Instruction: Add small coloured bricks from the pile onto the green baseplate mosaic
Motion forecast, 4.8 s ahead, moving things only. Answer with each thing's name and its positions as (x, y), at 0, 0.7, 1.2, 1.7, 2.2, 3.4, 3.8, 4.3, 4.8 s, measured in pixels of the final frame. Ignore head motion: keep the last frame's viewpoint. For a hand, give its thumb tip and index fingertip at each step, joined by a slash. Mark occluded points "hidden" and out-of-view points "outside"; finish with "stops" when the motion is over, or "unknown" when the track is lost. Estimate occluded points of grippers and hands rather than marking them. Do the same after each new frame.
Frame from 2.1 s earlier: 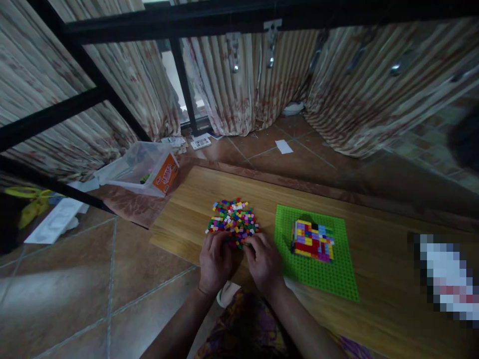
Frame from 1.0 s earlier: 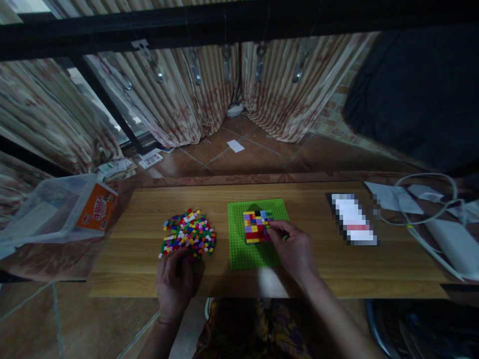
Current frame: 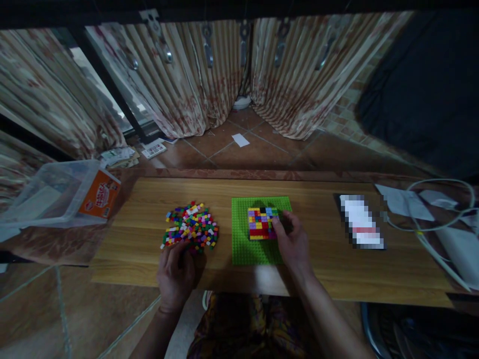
magenta brick: hidden hidden hidden hidden (218, 259) (275, 226) (274, 224) stops
left hand: (188, 251)/(189, 244) (189, 252)/(189, 244) (176, 260)/(183, 246) (177, 261)/(182, 247) (181, 258)/(184, 245) (186, 253)/(187, 245) stops
right hand: (275, 219)/(282, 212) (271, 220)/(275, 214) (231, 255)/(226, 252) (193, 253)/(189, 256) (221, 261)/(219, 261) (279, 226)/(281, 216) (274, 221)/(278, 214) (273, 221)/(276, 215) (269, 217)/(273, 214)

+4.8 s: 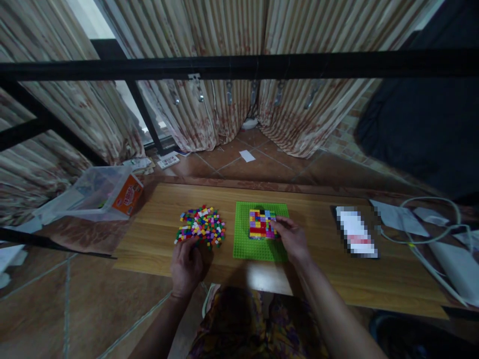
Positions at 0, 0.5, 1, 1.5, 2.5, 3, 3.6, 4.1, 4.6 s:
small yellow brick: hidden hidden hidden hidden hidden (264, 231) (265, 223) (266, 222) (272, 217)
left hand: (196, 248)/(198, 241) (197, 248)/(199, 241) (195, 248)/(198, 240) (185, 253)/(186, 243) (188, 253)/(191, 245) (193, 251)/(193, 243) stops
right hand: (270, 220)/(274, 219) (265, 216)/(269, 220) (279, 219)/(278, 224) (223, 244)/(219, 244) (202, 232)/(199, 236) (266, 234)/(263, 231) (269, 225)/(265, 225) (271, 224)/(267, 224) (274, 218)/(273, 218)

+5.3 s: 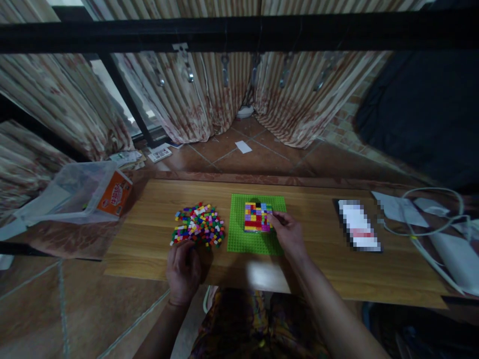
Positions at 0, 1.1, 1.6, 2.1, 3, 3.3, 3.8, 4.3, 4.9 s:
small dark green brick: hidden (227, 246) (264, 219) (266, 219) (269, 213) (269, 213) hidden hidden hidden
right hand: (268, 214)/(269, 213) (229, 246)/(226, 248) (269, 221)/(264, 219) (269, 220)/(265, 220) (268, 216)/(269, 211) (266, 215)/(268, 211) (277, 212)/(274, 211) (266, 215)/(269, 209) (235, 215)/(239, 201)

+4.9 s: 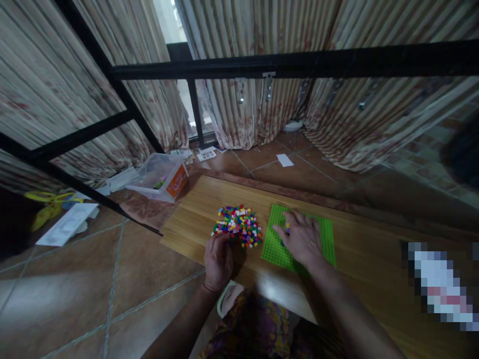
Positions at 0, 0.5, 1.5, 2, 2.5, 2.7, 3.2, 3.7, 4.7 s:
small yellow brick: hidden hidden hidden (262, 244) (265, 245) (273, 245) (326, 245) (334, 252) (330, 251)
left hand: (226, 247)/(230, 240) (216, 236)/(218, 222) (222, 241)/(224, 229) (217, 239)/(220, 228) (219, 237)/(221, 228) (220, 237)/(220, 229) stops
right hand: (277, 224)/(283, 212) (274, 235)/(273, 228) (263, 241)/(257, 238) (263, 246)/(259, 244) (268, 247)/(261, 239) (277, 247)/(271, 239) (328, 249)/(320, 240) (336, 256)/(329, 249) (334, 256)/(330, 252)

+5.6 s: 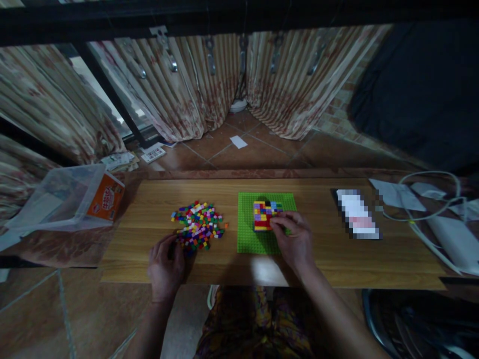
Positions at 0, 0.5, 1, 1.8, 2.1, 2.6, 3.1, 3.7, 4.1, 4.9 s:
small orange brick: (226, 225) (226, 225) (226, 225) (226, 225) (226, 225) (226, 225) (226, 224) (264, 226) (267, 222) (267, 219)
right hand: (273, 222)/(269, 222) (271, 221)/(269, 222) (270, 222)/(268, 222) (274, 218)/(281, 208) (273, 218)/(281, 207) (240, 235)/(230, 232) (227, 227)/(223, 233) (267, 229)/(263, 227) (269, 223)/(268, 222) (271, 220)/(270, 219)

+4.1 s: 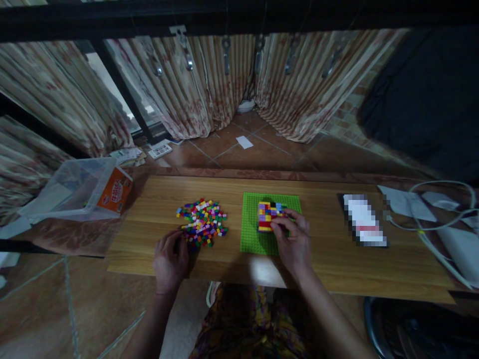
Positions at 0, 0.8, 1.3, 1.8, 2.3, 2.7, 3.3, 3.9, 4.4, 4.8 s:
small purple brick: hidden hidden hidden hidden (234, 244) (249, 254) (274, 262) (290, 230) (280, 223) (280, 222)
left hand: (185, 239)/(184, 235) (185, 239)/(184, 234) (185, 240)/(185, 235) (184, 241)/(185, 235) (181, 246)/(176, 236) (249, 261)/(250, 257) (275, 268)/(273, 270) (261, 252)/(259, 255) (257, 231)/(257, 229) (262, 226)/(263, 224)
right hand: (274, 224)/(273, 223) (276, 221)/(274, 220) (255, 240)/(249, 238) (228, 232)/(221, 233) (240, 248)/(233, 247) (255, 260)/(248, 257) (278, 264)/(276, 266) (294, 234)/(290, 231) (280, 224)/(281, 222) (280, 222)/(286, 223)

